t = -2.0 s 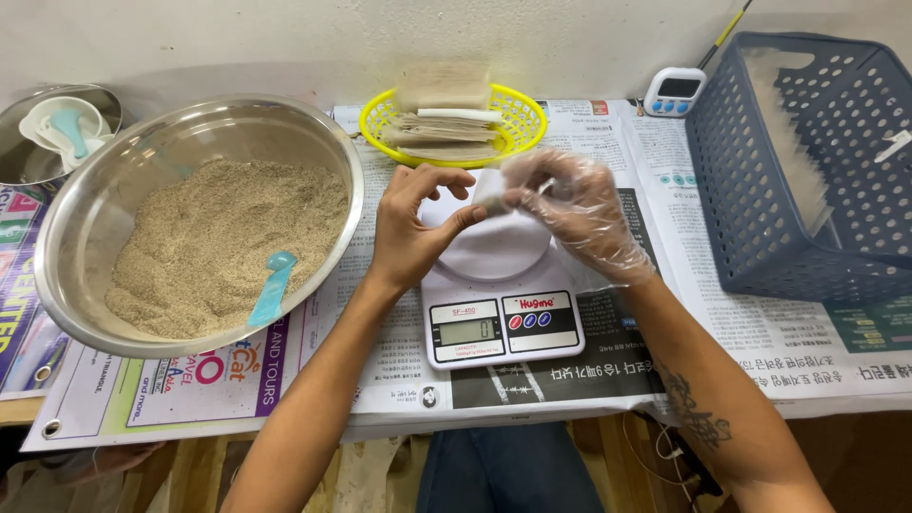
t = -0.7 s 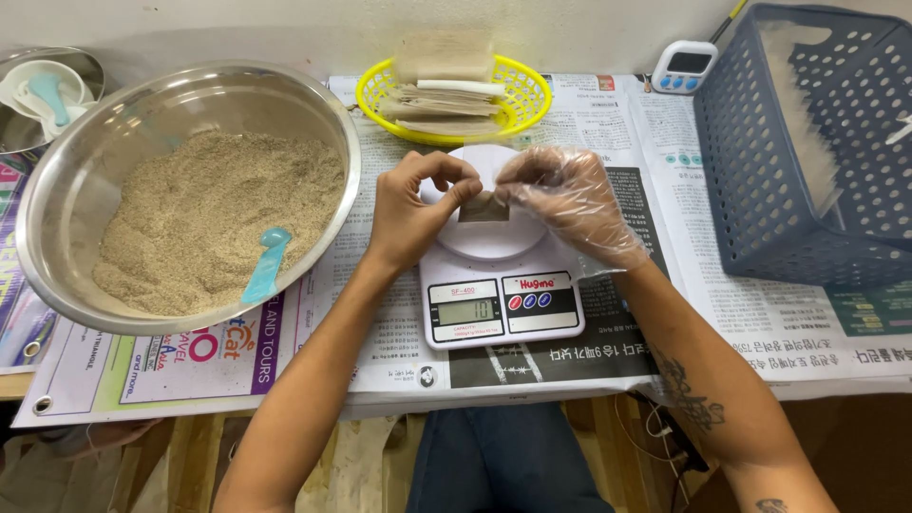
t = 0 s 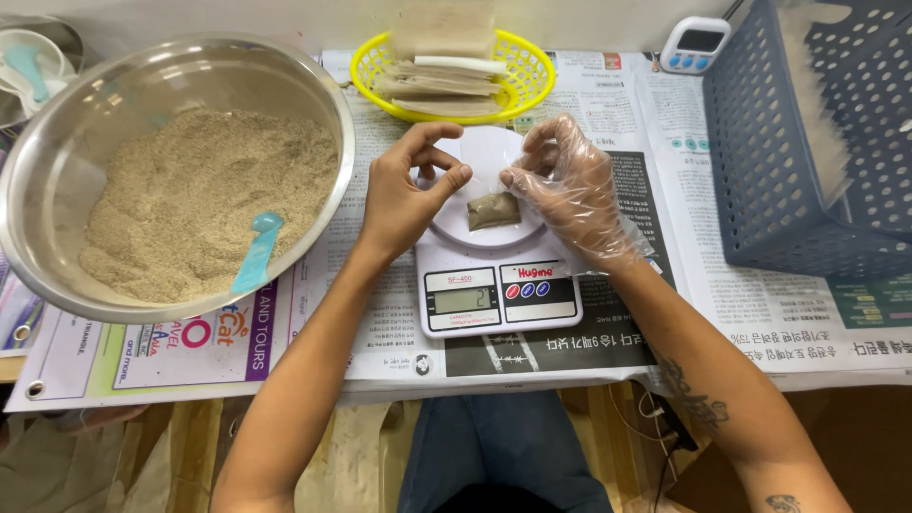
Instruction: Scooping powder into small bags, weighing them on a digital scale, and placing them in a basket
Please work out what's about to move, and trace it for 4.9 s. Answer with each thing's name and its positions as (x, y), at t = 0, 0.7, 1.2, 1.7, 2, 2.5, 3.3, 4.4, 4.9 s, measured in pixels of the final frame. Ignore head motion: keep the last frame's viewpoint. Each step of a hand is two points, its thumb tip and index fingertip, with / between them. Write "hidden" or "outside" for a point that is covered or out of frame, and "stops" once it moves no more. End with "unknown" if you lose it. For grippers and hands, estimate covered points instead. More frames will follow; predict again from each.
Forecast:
small clear bag of powder: (492, 195) (487, 189) (487, 189) (487, 189) (487, 189) (487, 175) (469, 144) (166, 102) (154, 102)
light blue measuring scoop: (258, 252) (258, 252) (258, 252) (258, 252) (258, 252) (258, 252) (258, 252) (296, 176) (301, 169)
left hand: (471, 167)/(463, 131) (455, 147)/(447, 123) (439, 130)/(436, 123) (450, 141)/(453, 145) (468, 155)/(455, 172) (483, 162)/(483, 164) (480, 183)/(468, 163) (140, 143)/(96, 116) (138, 145)/(109, 118)
right hand: (504, 170)/(524, 147) (535, 134)/(548, 127) (548, 130)/(550, 139) (536, 142)/(545, 155) (534, 147)/(525, 153) (509, 181)/(518, 158) (498, 152)/(505, 151) (358, 101)/(303, 103) (324, 126)/(326, 133)

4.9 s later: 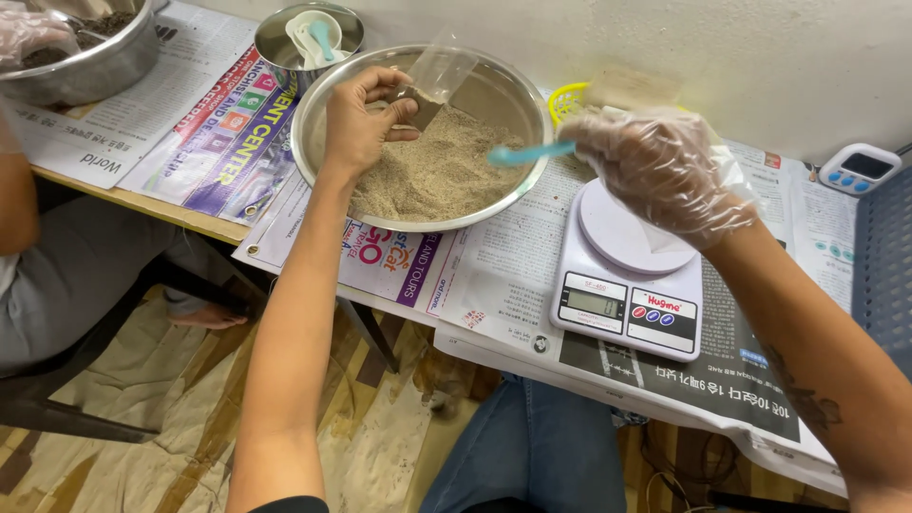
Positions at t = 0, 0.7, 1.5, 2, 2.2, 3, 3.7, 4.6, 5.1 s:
small clear bag of powder: (433, 83) (444, 110) (429, 108) (429, 108) (412, 84) (421, 68) (697, 151) (678, 186) (673, 182)
light blue measuring scoop: (536, 152) (465, 103) (456, 109) (482, 111) (515, 67) (464, 201) stops
left hand: (417, 106)/(411, 83) (417, 122)/(430, 84) (413, 96)/(428, 98) (406, 98)/(414, 107) (378, 94)/(386, 78) (408, 92)/(412, 80) (681, 161)/(674, 144) (652, 176)/(652, 171) (660, 173)/(660, 172)
right hand: (580, 125)/(571, 132) (533, 82)/(491, 81) (506, 103)/(476, 86) (528, 110)/(523, 111) (572, 66)/(563, 65) (522, 117)/(519, 128) (707, 153)/(706, 153) (673, 199)/(689, 171) (656, 214)/(685, 163)

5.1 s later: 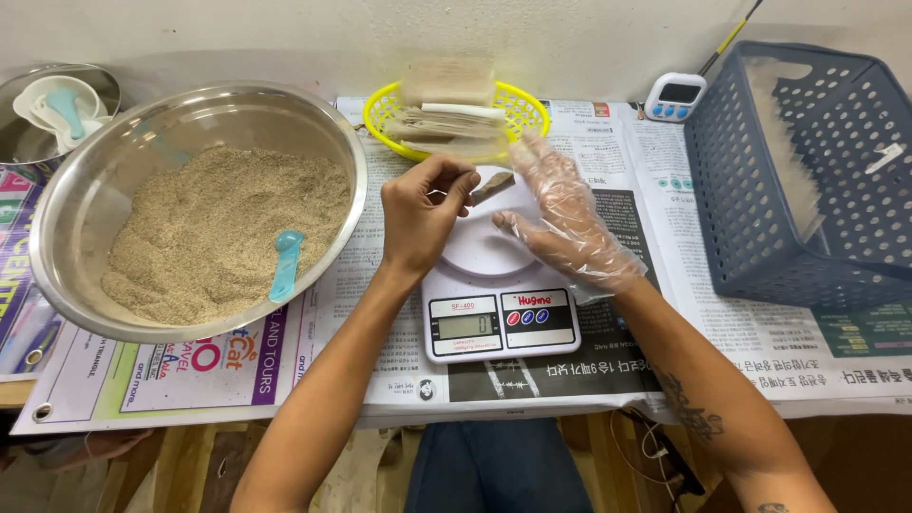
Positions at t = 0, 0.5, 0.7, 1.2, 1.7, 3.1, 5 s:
small clear bag of powder: (492, 178) (487, 194) (488, 197) (493, 190) (489, 197) (489, 200) (394, 165)
left hand: (477, 172)/(475, 172) (488, 183)/(481, 177) (495, 208)/(480, 180) (489, 207)/(482, 191) (486, 184)/(480, 174) (447, 155)/(442, 143) (402, 198)/(392, 170)
right hand: (490, 216)/(502, 150) (503, 194)/(505, 185) (501, 196)/(502, 187) (494, 206)/(493, 194) (497, 193)/(498, 186) (545, 162)/(553, 166) (419, 177)/(422, 145)

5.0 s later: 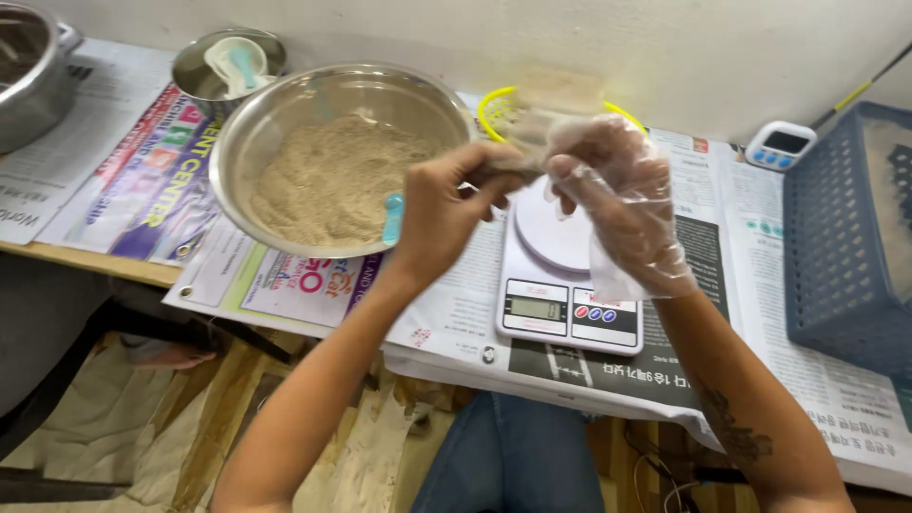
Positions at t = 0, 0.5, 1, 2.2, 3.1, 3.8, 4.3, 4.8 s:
small clear bag of powder: (524, 148) (335, 111) (334, 109) (377, 137) (371, 150) (296, 103) (424, 86) (592, 159)
light blue measuring scoop: (393, 218) (389, 211) (423, 191) (394, 135) (419, 140) (413, 187) (386, 232) (386, 232)
left hand: (523, 177)/(523, 152) (338, 141)/(332, 111) (335, 147)/(328, 125) (343, 159)/(363, 147) (342, 157)/(356, 152) (282, 127)/(292, 126) (407, 112)/(407, 115) (603, 175)/(596, 158)
right hand: (546, 160)/(552, 136) (419, 223)/(373, 225) (474, 150)/(439, 156) (425, 103)/(402, 96) (452, 125)/(444, 127) (450, 177)/(430, 163) (498, 141)/(488, 113) (609, 166)/(606, 162)

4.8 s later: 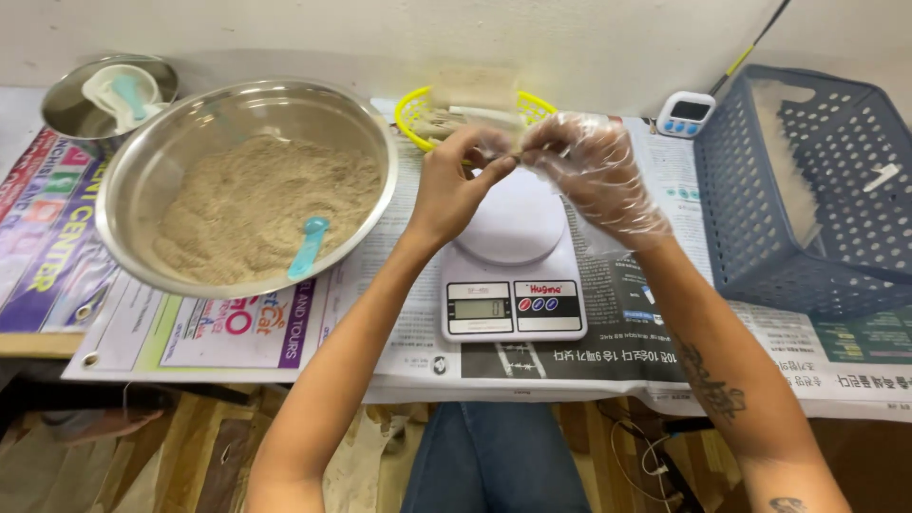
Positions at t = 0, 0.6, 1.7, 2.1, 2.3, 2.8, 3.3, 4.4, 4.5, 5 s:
small clear bag of powder: (503, 144) (509, 190) (508, 195) (510, 206) (515, 203) (509, 211) (509, 211) (510, 195) (518, 187) (611, 188)
left hand: (518, 158)/(508, 142) (512, 206)/(499, 192) (510, 192)/(505, 192) (495, 178)/(485, 146) (478, 168)/(469, 145) (475, 164)/(470, 151) (477, 165)/(472, 152) (515, 185)/(505, 173) (516, 192)/(506, 167) (615, 176)/(611, 176)
right hand: (518, 149)/(514, 145) (517, 200)/(518, 191) (519, 186)/(524, 174) (529, 189)/(539, 178) (533, 194)/(535, 185) (543, 179)/(549, 183) (545, 168)/(555, 185) (524, 196)/(523, 186) (531, 184)/(529, 176) (626, 187)/(631, 189)

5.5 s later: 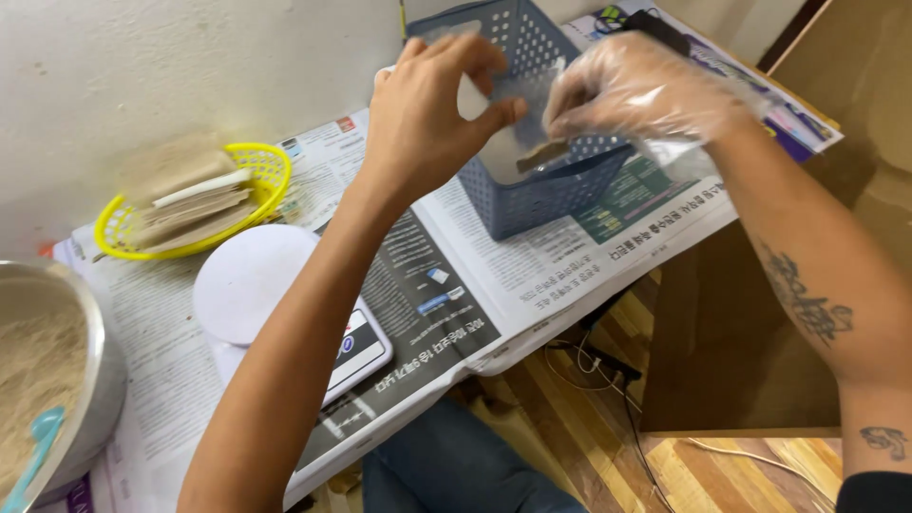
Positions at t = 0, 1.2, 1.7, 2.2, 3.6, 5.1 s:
left hand: (520, 107)/(495, 82) (480, 129)/(483, 112) (334, 142)/(374, 89) (110, 225)/(142, 227) (178, 191)/(180, 196) (211, 274)/(212, 283)
right hand: (558, 137)/(553, 139) (543, 177)/(537, 175) (537, 97)/(520, 109) (266, 244)/(258, 240) (233, 280)/(228, 279) (223, 270)/(229, 240)

